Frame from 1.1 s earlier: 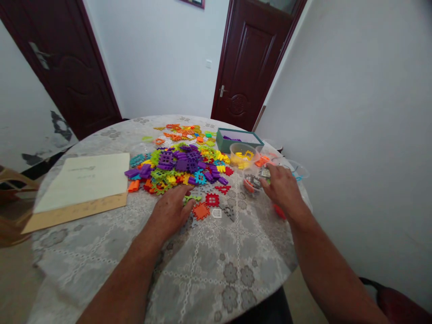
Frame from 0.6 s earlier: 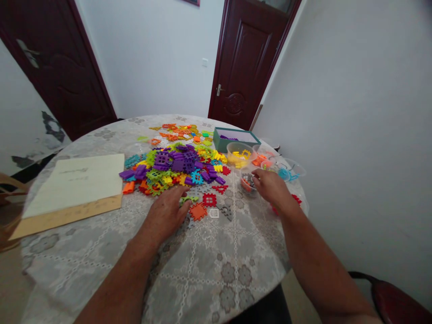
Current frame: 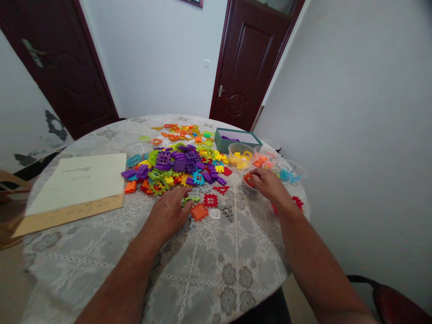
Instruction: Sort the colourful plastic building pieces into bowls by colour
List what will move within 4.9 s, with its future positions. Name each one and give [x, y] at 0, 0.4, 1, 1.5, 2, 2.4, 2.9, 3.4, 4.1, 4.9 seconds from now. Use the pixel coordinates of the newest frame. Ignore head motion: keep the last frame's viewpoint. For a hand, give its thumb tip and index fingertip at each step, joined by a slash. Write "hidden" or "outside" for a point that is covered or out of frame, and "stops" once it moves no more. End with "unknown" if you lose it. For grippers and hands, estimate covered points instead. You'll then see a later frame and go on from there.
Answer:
red-orange openwork piece: [249, 179] [279, 179] [292, 200] hidden hidden hidden hidden hidden hidden hidden
grey triangle piece: [227, 214] [227, 214] [227, 214] [227, 214] [225, 212] [260, 172] hidden hidden hidden hidden
red square window piece: [211, 201] [211, 201] [211, 201] [211, 201] [211, 201] [211, 201] [211, 201] [216, 192] [295, 192] hidden
left hand: [191, 202]/[191, 192] [191, 201]/[191, 191] [192, 201]/[191, 192] [195, 211]/[196, 198] [195, 220]/[200, 204] [196, 227]/[196, 203] [188, 231]/[190, 203] [190, 223]/[191, 207] unknown
right hand: [254, 177]/[248, 176] [290, 179]/[282, 174] [303, 197]/[292, 190] [240, 216]/[237, 205] [228, 216]/[228, 213] [261, 176]/[260, 173] [216, 207]/[210, 195] [218, 196]/[215, 200] [298, 195]/[298, 194] [209, 217]/[207, 214]

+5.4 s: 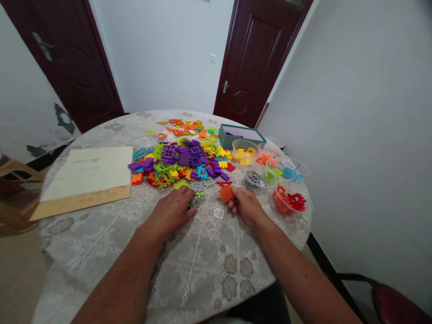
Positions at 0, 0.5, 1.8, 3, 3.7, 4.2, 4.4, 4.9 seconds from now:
orange square piece: [226, 193] [274, 185] [282, 189] hidden hidden hidden hidden hidden
red triangle piece: [223, 184] [223, 184] [223, 184] [226, 194] [292, 196] hidden hidden hidden
lime green openwork piece: [198, 194] [195, 203] [195, 193] hidden [189, 194] [196, 198] [205, 209] [205, 213]
grey flat piece: hidden hidden hidden hidden hidden [192, 188] [202, 196] [210, 199]
left hand: [193, 209]/[194, 199] [193, 209]/[193, 202] [187, 202]/[189, 200] [183, 194]/[187, 183] [192, 192]/[192, 189] [198, 194]/[193, 199] [206, 202]/[203, 205] [206, 202]/[205, 207]
right hand: [231, 188]/[227, 196] [279, 192]/[273, 187] [279, 200]/[273, 196] [229, 201]/[229, 199] [287, 200]/[287, 197] [269, 201]/[266, 197] [234, 211]/[229, 201] [214, 208]/[212, 206]

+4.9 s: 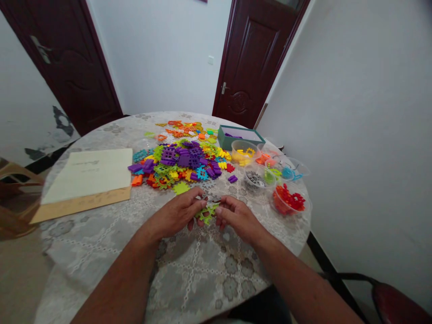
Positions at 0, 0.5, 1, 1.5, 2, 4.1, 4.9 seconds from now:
lime green openwork piece: [207, 213] [206, 210] [216, 210] [241, 194] [280, 172] hidden hidden
grey flat piece: [211, 200] [253, 177] hidden hidden hidden hidden hidden
left hand: [208, 203]/[206, 207] [207, 200]/[207, 199] [209, 215]/[210, 212] [203, 215]/[203, 212] [179, 227]/[184, 215] [190, 212]/[195, 204] [189, 211]/[194, 203]
right hand: [215, 209]/[213, 206] [252, 184]/[250, 181] [243, 205]/[237, 199] [254, 199]/[251, 200] [289, 171]/[288, 169] unknown

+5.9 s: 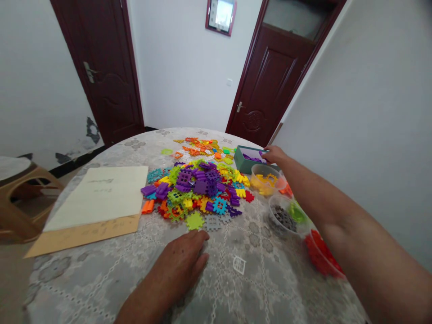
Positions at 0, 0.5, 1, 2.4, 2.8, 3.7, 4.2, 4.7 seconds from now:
bunch of mixed-colour pieces: hidden [204, 200] [204, 200] [206, 203] [211, 206] [223, 226] [230, 233] [232, 240]
left hand: [202, 257]/[208, 244] [199, 243]/[203, 235] [175, 219]/[172, 203] [192, 206]/[175, 206] [201, 204]/[186, 202] [221, 222]/[211, 217] [226, 227]/[219, 211] [224, 227]/[220, 219]
right hand: [261, 157]/[264, 152] [263, 146]/[262, 143] [229, 185]/[236, 186] [224, 194]/[224, 194] [223, 196]/[224, 196] [227, 217]/[230, 216] [233, 223]/[233, 220] [243, 225]/[235, 208]

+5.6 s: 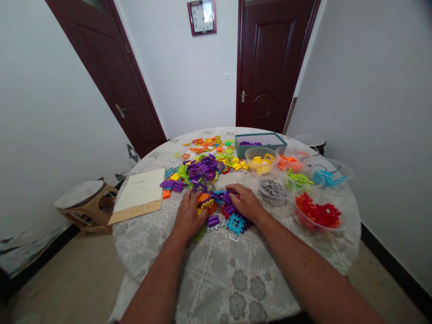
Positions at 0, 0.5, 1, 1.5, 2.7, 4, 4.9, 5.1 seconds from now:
handful of purple ribbed pieces: hidden hidden [239, 194] [232, 201] [218, 200] [219, 204] [238, 142] [241, 140]
left hand: [204, 207]/[202, 193] [199, 203]/[202, 195] [205, 208]/[207, 196] [207, 211]/[200, 194] [214, 207]/[216, 203] [214, 209]/[216, 208] [163, 194]/[165, 197] [162, 194]/[165, 197]
right hand: [232, 195]/[225, 189] [238, 190]/[230, 186] [238, 184]/[235, 182] [229, 192]/[227, 191] [233, 201]/[226, 198] [216, 210]/[217, 197] [237, 146]/[239, 143] [240, 137]/[244, 132]

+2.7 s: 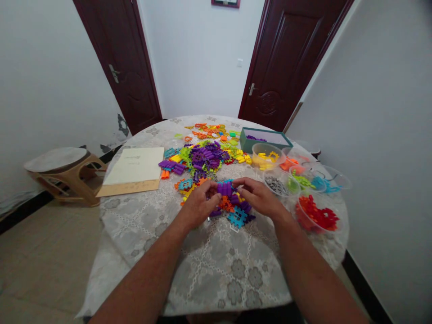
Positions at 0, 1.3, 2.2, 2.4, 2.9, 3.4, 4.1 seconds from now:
handful of purple ribbed pieces: [225, 189] [228, 193] [249, 134] [251, 133] hidden hidden hidden
left hand: [221, 196]/[222, 192] [222, 198]/[222, 196] [169, 174]/[169, 177] [168, 173]/[169, 177] [177, 176]/[177, 179] [212, 205]/[214, 199] [215, 212]/[221, 200]
right hand: [240, 192]/[233, 188] [226, 199]/[226, 186] [247, 138]/[250, 135] [251, 130]/[256, 126] [245, 149]/[242, 146] [236, 202]/[233, 196] [249, 202]/[243, 196]

